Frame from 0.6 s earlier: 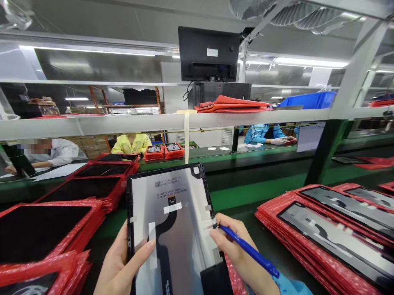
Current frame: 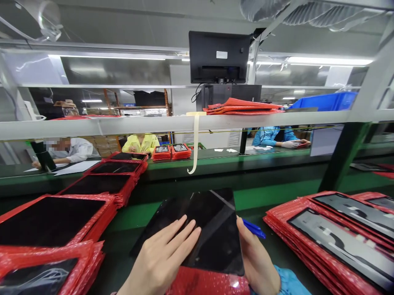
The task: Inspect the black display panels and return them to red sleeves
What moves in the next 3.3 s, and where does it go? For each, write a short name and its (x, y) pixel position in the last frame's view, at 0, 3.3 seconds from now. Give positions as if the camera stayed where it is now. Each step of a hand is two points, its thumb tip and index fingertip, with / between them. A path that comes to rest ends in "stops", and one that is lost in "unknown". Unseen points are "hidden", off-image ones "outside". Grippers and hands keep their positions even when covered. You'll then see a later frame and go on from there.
blue pen: (253, 229) (239, 276)
black display panel: (197, 232) (173, 239)
left hand: (178, 248)/(199, 234) (132, 223)/(140, 227)
right hand: (237, 219)/(219, 212) (207, 270)/(206, 226)

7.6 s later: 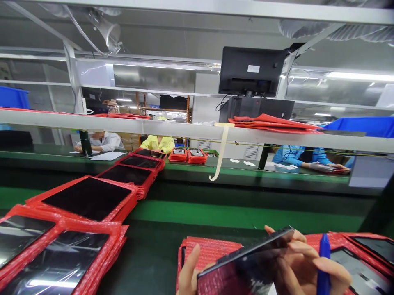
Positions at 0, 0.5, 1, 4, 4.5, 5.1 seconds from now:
blue pen: (324, 264) (283, 259) (267, 262) outside outside outside
black display panel: (246, 269) (237, 275) hidden (133, 257) stops
red bubble-wrap sleeve: (208, 256) (208, 256) (208, 256) outside (113, 240) (113, 240)
right hand: (281, 257)/(316, 264) (262, 243)/(261, 237) (249, 247)/(248, 252) (271, 285)/(244, 284) outside outside

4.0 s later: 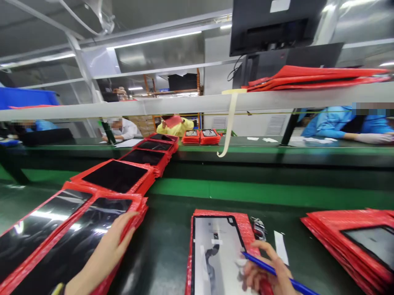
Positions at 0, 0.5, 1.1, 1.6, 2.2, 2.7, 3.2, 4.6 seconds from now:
blue pen: (277, 273) outside (285, 292) (330, 281) (308, 249) (287, 248) (297, 249) (306, 237)
black display panel: (219, 256) (219, 256) (225, 260) (224, 245) (220, 215) (212, 212) (211, 213) (233, 218)
red bubble-wrap sleeve: (83, 246) (126, 204) stops
left hand: (135, 226)/(138, 214) (193, 256)/(195, 244) (209, 249)/(198, 239) (208, 223)/(201, 207) (188, 184)/(178, 176) (190, 189)/(180, 175) (195, 188)/(186, 175) (226, 247)/(240, 239)
right hand: (278, 252)/(251, 249) (248, 288)/outside (247, 269)/(263, 291) (294, 244)/(277, 239) (270, 247)/(258, 217) (244, 217)/(247, 233) (248, 224)/(240, 224) (278, 223)/(262, 201)

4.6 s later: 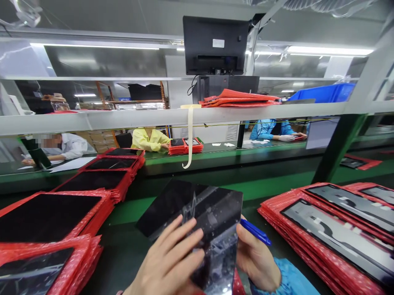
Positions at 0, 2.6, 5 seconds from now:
blue pen: (254, 231) (256, 260) (243, 226)
black display panel: (197, 234) (172, 233) (196, 244)
left hand: (192, 270)/(204, 255) (126, 218)/(130, 225) (182, 259)/(158, 216)
right hand: (234, 226)/(221, 206) (214, 241)/(207, 238) (218, 211)/(227, 208)

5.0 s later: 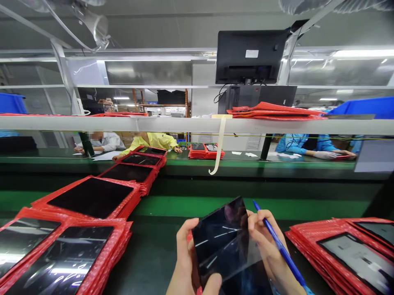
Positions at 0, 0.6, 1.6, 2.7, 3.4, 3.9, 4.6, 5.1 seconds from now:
blue pen: (280, 247) (280, 239) (266, 239) (274, 251) outside outside outside outside
black display panel: (229, 252) (218, 259) (228, 269) (224, 292) (219, 285) (169, 288) (150, 282) (155, 267)
red bubble-wrap sleeve: outside outside outside outside (229, 285) (179, 286) (156, 282) (149, 261)
left hand: (220, 263)/(192, 217) (190, 220)/(186, 202) (197, 218)/(191, 200) (193, 249)/(184, 232) (198, 272)/(192, 266) (152, 270)/(153, 255) (141, 243)/(139, 233) (191, 293)/(189, 288)
right hand: (250, 225)/(259, 224) (256, 222)/(261, 219) (241, 226)/(248, 214) (254, 238)/(252, 233) (241, 278)/(236, 269) (246, 276)/(242, 268) outside outside

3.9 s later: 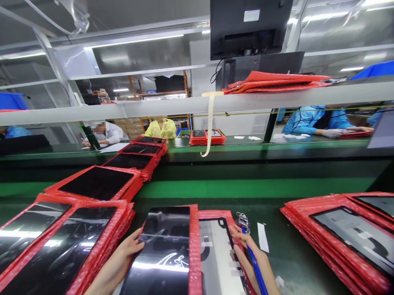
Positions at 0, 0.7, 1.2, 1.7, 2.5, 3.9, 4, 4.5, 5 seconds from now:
blue pen: (254, 262) (261, 282) outside (260, 287) (310, 254) (264, 221) (265, 221) (260, 237) (271, 229)
black display panel: (161, 252) (150, 249) (142, 235) stops
black display panel: (217, 258) (217, 258) (217, 258) (210, 261) (200, 231) (195, 214) (192, 214) (197, 206) (195, 200)
red bubble-wrap sleeve: (167, 251) (154, 249) (136, 230) stops
left hand: (148, 239)/(151, 228) (143, 220)/(141, 212) (183, 257)/(183, 253) (185, 252)/(185, 249) (186, 208)/(181, 191) (185, 222)/(204, 212) (187, 224)/(210, 215) (191, 223)/(196, 233) (161, 191)/(162, 192)
right hand: (234, 244)/(231, 238) (230, 260)/(232, 265) outside (226, 276)/outside (269, 211)/(249, 208) (247, 206)/(225, 201) (246, 209)/(229, 207) (238, 229)/(225, 195) (251, 212)/(234, 209)

